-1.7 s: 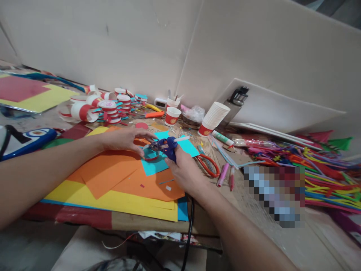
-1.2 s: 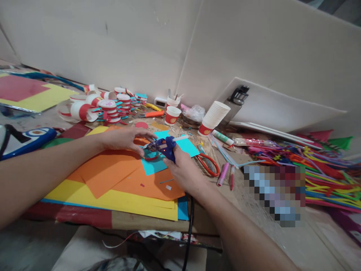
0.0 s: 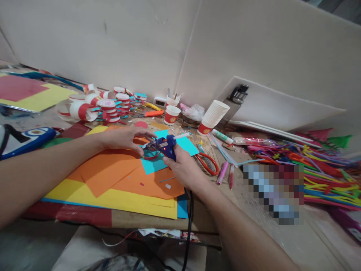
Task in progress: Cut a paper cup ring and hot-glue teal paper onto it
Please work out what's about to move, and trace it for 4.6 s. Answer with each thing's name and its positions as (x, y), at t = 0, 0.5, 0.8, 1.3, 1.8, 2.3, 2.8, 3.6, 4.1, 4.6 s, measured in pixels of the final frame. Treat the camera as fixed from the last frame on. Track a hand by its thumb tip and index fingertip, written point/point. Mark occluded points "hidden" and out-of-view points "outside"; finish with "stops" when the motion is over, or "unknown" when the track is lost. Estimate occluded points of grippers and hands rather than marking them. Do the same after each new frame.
blue hot glue gun: (167, 145) (169, 145) (167, 145) (168, 146) (169, 147) (165, 145) (166, 147) (167, 145) (169, 146) (180, 143)
left hand: (144, 155)/(157, 138) (145, 154)/(157, 137) (144, 155)/(156, 138) (146, 154)/(157, 138) (144, 155)/(157, 137) (144, 155)/(157, 139) (144, 155)/(157, 138) (143, 155)/(157, 138) (144, 155)/(157, 139) (149, 126)/(152, 128)
right hand: (163, 157)/(163, 148) (168, 156)/(167, 145) (165, 158)/(165, 145) (167, 159)/(167, 152) (170, 160)/(170, 153) (164, 157)/(165, 150) (167, 159)/(168, 153) (166, 158)/(167, 153) (171, 158)/(171, 152) (179, 156)/(176, 145)

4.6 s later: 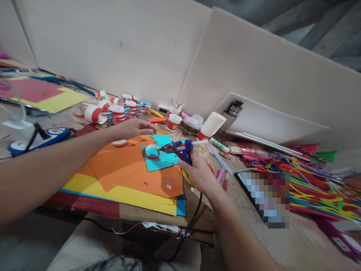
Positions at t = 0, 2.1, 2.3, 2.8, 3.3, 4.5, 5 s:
blue hot glue gun: (182, 148) (194, 143) (193, 143) (188, 148) (183, 151) (179, 156) (175, 156)
teal paper sheet with cutouts: (165, 153) (156, 146) (157, 149) (162, 148) stops
red and white paper cup ring: (152, 152) (157, 160) (159, 160) stops
left hand: (155, 131)/(157, 133) (146, 140)/(134, 136) (146, 135)/(133, 133) (155, 152)/(164, 140) (154, 164)/(165, 147) stops
right hand: (180, 159)/(178, 150) (188, 152)/(192, 154) (187, 153)/(192, 155) (185, 158)/(184, 152) (181, 162)/(179, 156) (180, 165)/(178, 162) (176, 166)/(174, 163)

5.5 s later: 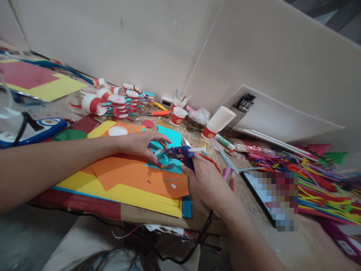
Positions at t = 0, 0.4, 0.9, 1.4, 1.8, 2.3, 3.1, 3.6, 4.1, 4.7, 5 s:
blue hot glue gun: (184, 154) (184, 153) (180, 153) (180, 153) (180, 153) (181, 155) (185, 154) (185, 154) (189, 152) (191, 152) (197, 148)
left hand: (158, 163)/(170, 143) (158, 154)/(168, 145) stops
right hand: (186, 165)/(185, 163) (185, 164)/(184, 162) (182, 165)/(181, 160) (182, 165)/(181, 161) (182, 165)/(181, 161) (180, 167)/(177, 159) (187, 166)/(185, 160) (188, 166)/(185, 160) (188, 164)/(188, 160) (189, 164)/(188, 160) (196, 159)/(195, 149)

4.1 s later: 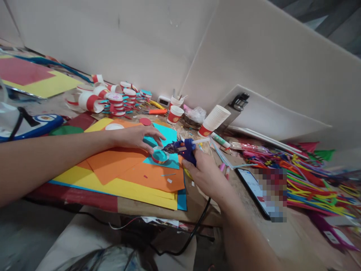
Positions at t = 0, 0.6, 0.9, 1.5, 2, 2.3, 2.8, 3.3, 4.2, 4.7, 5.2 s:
blue hot glue gun: (185, 148) (187, 148) (193, 145) (195, 143) (195, 143) (194, 143) (193, 144) stops
right hand: (184, 159)/(184, 155) (185, 159)/(184, 156) (192, 154)/(191, 145) (191, 153)/(191, 151) (191, 152)/(192, 149) (190, 154)/(191, 150) (189, 155)/(192, 151) (188, 156)/(190, 152) (188, 156)/(190, 154) stops

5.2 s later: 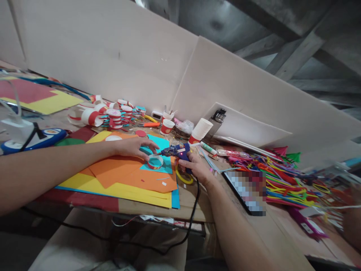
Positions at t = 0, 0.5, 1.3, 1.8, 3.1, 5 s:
teal paper sheet with cutouts: (159, 151) (158, 151) (159, 152) (158, 152) (150, 150) (144, 157)
red and white paper cup ring: (155, 162) (155, 162) (155, 161) (155, 161) (154, 161) (164, 157)
left hand: (150, 160)/(158, 150) (150, 160)/(158, 150) (150, 160)/(157, 152) (150, 160)/(157, 152) (154, 145)/(155, 138) (149, 138)/(145, 139)

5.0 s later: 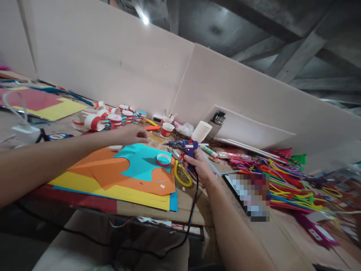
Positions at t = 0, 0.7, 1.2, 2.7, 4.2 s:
blue hot glue gun: hidden (190, 147) (188, 148) (177, 155) (175, 156)
left hand: (148, 142)/(144, 142) (159, 162)/(164, 154) (160, 162)/(164, 155) (157, 157)/(162, 155) (156, 157)/(161, 155)

